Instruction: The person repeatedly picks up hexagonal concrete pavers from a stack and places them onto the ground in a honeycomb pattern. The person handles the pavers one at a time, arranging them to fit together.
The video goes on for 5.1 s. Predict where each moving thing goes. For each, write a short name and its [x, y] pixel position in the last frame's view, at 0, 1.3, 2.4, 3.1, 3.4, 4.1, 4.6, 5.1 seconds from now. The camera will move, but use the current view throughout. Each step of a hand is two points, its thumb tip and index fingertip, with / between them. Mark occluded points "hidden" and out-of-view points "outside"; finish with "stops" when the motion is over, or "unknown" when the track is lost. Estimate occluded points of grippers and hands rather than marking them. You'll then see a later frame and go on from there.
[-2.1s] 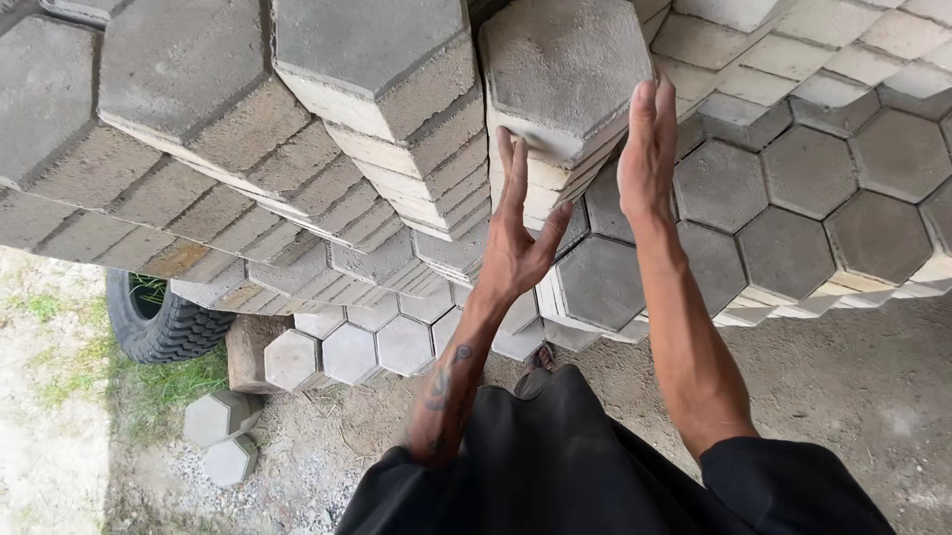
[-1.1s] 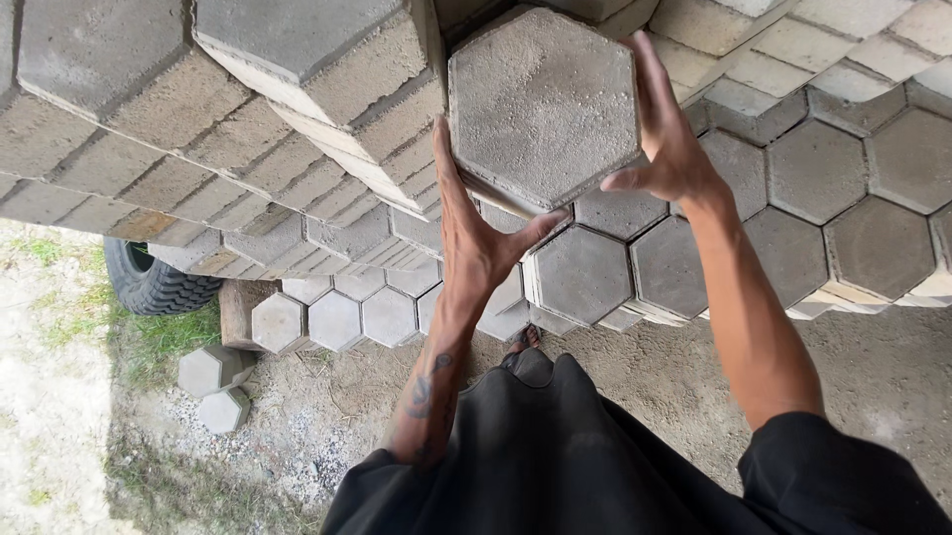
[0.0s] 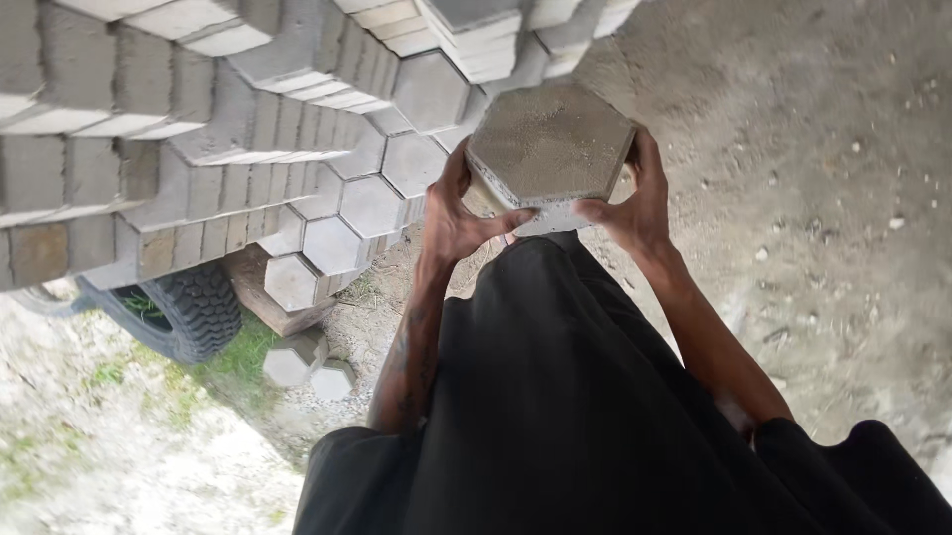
gray hexagonal concrete paver: [550, 149] [446, 153] [410, 85] [413, 84] [412, 84] [420, 88] stops
left hand: [544, 220]/[481, 127] [411, 164]/[411, 156] [402, 119]/[396, 105] [403, 118]/[404, 114] [402, 117]/[402, 118] [421, 158]/[426, 157] [379, 155]/[384, 149] outside
right hand: [563, 211]/[620, 121] [433, 154]/[463, 120] [412, 104]/[429, 89] [420, 84]/[438, 80] [419, 82]/[437, 79] [443, 126]/[449, 124] [420, 128]/[429, 123] outside

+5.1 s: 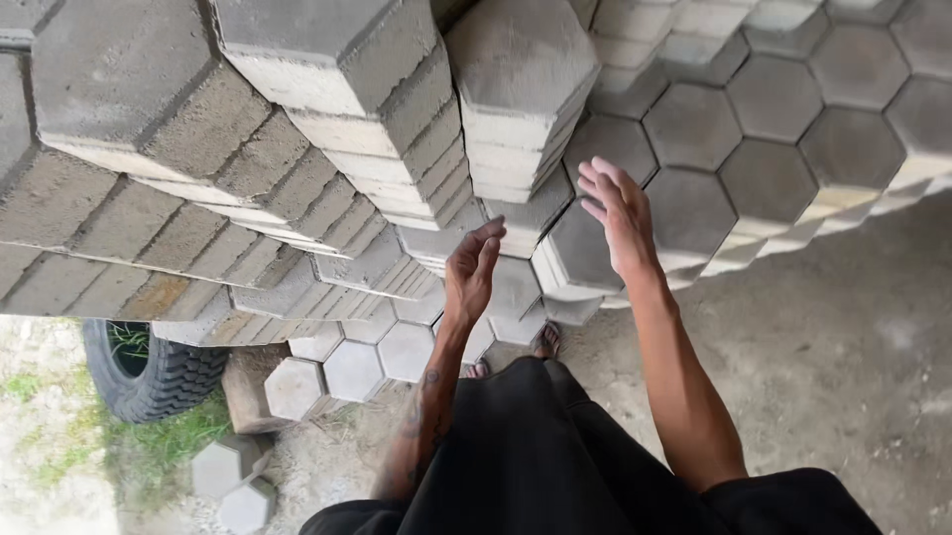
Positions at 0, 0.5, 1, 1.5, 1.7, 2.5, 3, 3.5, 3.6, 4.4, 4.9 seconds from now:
gray hexagonal concrete paver: [521, 53] [538, 53] [560, 69] [558, 74] [568, 87] [760, 463] outside outside [677, 523] [498, 290] [503, 284]
left hand: [495, 236]/[503, 225] [558, 161]/[508, 117] [610, 159]/[509, 123] [586, 159]/[485, 99] [577, 170]/[490, 98] [689, 501]/[693, 393] outside/[721, 522] [662, 509]/[620, 470] [637, 497]/[595, 463] [490, 331]/[471, 283] [489, 326]/[472, 297]
right hand: [601, 173]/[593, 161] [614, 71]/[609, 51] [646, 58]/[621, 51] [619, 130]/[607, 27] [619, 150]/[625, 48] [707, 509]/[790, 474] outside [724, 532]/[724, 527] [695, 517]/[699, 508] [506, 334]/[539, 297] [508, 331]/[535, 312]

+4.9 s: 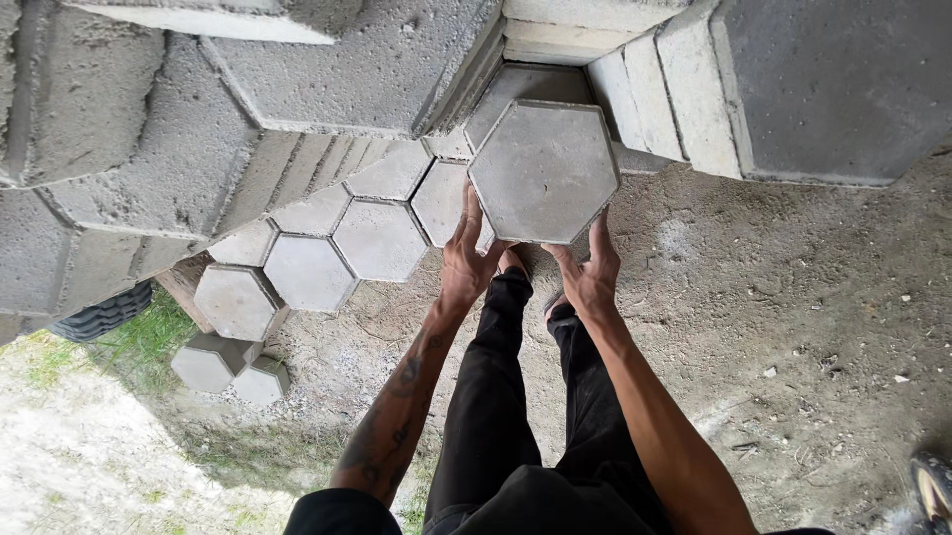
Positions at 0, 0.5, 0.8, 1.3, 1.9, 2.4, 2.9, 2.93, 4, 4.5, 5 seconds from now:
gray hexagonal concrete paver: [544, 171] [540, 130] [545, 133] [580, 157] stops
left hand: [511, 240]/[472, 189] [513, 202]/[467, 150] [521, 208]/[470, 153] [556, 354]/[520, 299] unknown
right hand: [547, 243]/[602, 201] [546, 211]/[598, 166] [552, 211]/[603, 164] [661, 385]/[688, 305] unknown

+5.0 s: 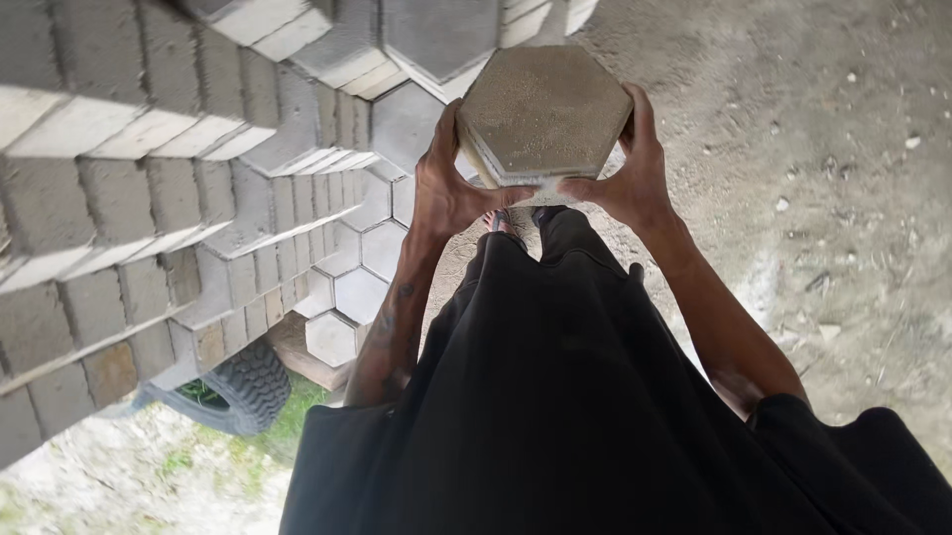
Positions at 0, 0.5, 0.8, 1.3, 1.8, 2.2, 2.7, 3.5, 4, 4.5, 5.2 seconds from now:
gray hexagonal concrete paver: [544, 116] [633, 210] [613, 208] [427, 194] [398, 158] [392, 139] [382, 122] [396, 127] stops
left hand: [533, 200]/[459, 98] [648, 206]/[584, 194] [614, 208]/[552, 195] [439, 229]/[384, 205] [413, 206]/[359, 177] [396, 183]/[357, 172] [394, 167]/[355, 157] [358, 179]/[345, 172] outside/[185, 28] [276, 1]/[164, 23] [278, 15]/[135, 8]
right hand: [553, 192]/[627, 75] [641, 197]/[670, 202] [625, 189]/[662, 180] [437, 223]/[453, 146] [427, 199]/[430, 125] [414, 175]/[428, 122] [401, 158]/[406, 123] [334, 112]/[358, 83] outside outside outside

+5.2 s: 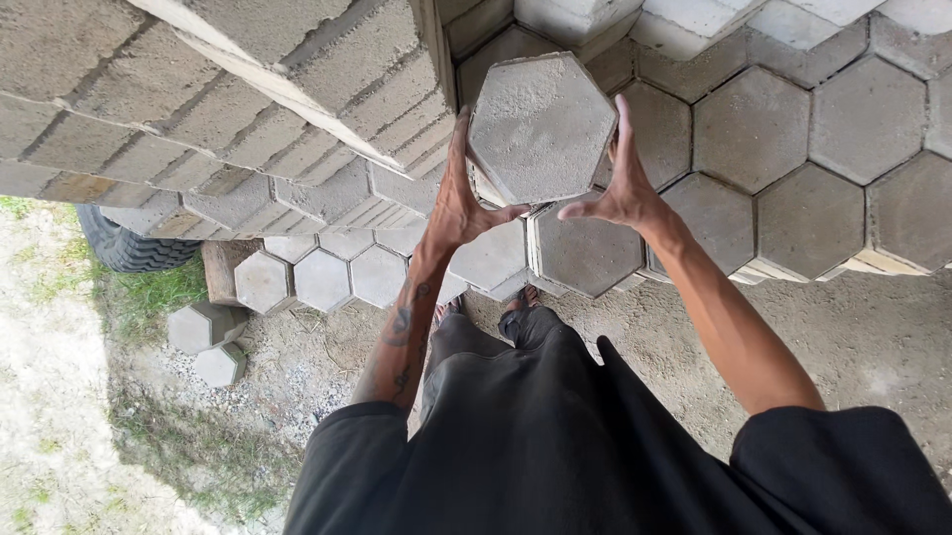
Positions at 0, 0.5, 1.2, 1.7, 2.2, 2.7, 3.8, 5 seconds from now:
gray hexagonal concrete paver: [541, 128] [540, 177] [582, 476] outside [524, 489] [470, 318] [491, 241] [487, 240]
gray hexagonal concrete paver: hidden [523, 89] hidden hidden hidden hidden hidden [504, 85]
left hand: [528, 212]/[461, 120] [511, 260]/[464, 160] [524, 511]/[567, 422] outside/[553, 504] [527, 486]/[495, 473] [444, 367]/[432, 289] [460, 281]/[440, 232] [514, 154]/[510, 151]
right hand: [567, 212]/[619, 99] [540, 257]/[618, 153] [544, 518]/[643, 531] outside [547, 514]/[572, 492] [460, 362]/[505, 327] [473, 284]/[522, 271] [558, 75]/[585, 80]

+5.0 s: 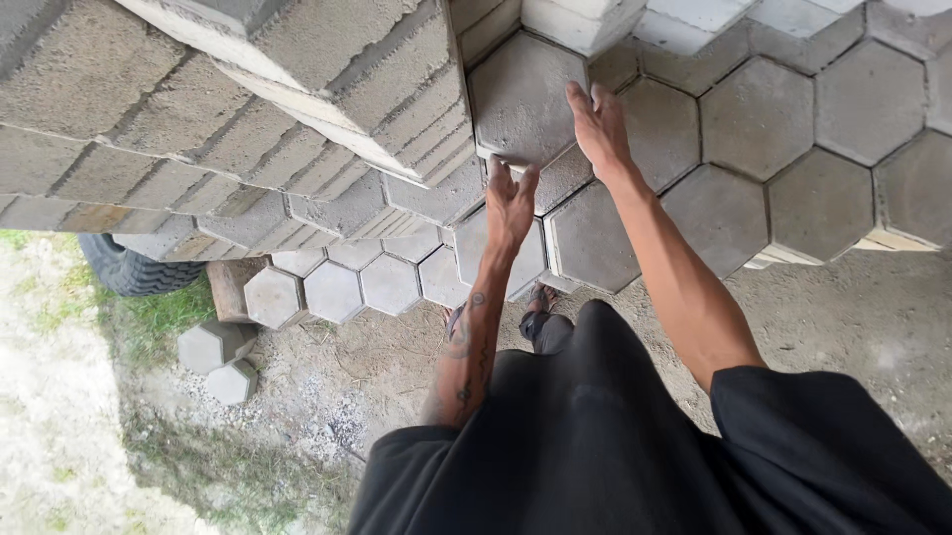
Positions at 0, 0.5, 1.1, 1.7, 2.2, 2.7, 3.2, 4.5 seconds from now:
gray hexagonal concrete paver: [527, 100] [547, 127] [604, 222] [616, 230] [619, 301] [597, 453] [578, 459] [499, 254]
left hand: [535, 164]/[529, 160] [521, 160]/[487, 153] [588, 248]/[547, 231] [594, 294]/[556, 198] [581, 353]/[562, 262] [614, 469]/[576, 411] [586, 451]/[545, 423] [467, 298]/[445, 251]
right hand: [571, 82]/[595, 84] [614, 106]/[629, 105] [653, 208]/[662, 201] [616, 308]/[692, 214] [609, 368]/[710, 305] [615, 461]/[619, 460] [606, 467]/[619, 468] [485, 305]/[541, 289]

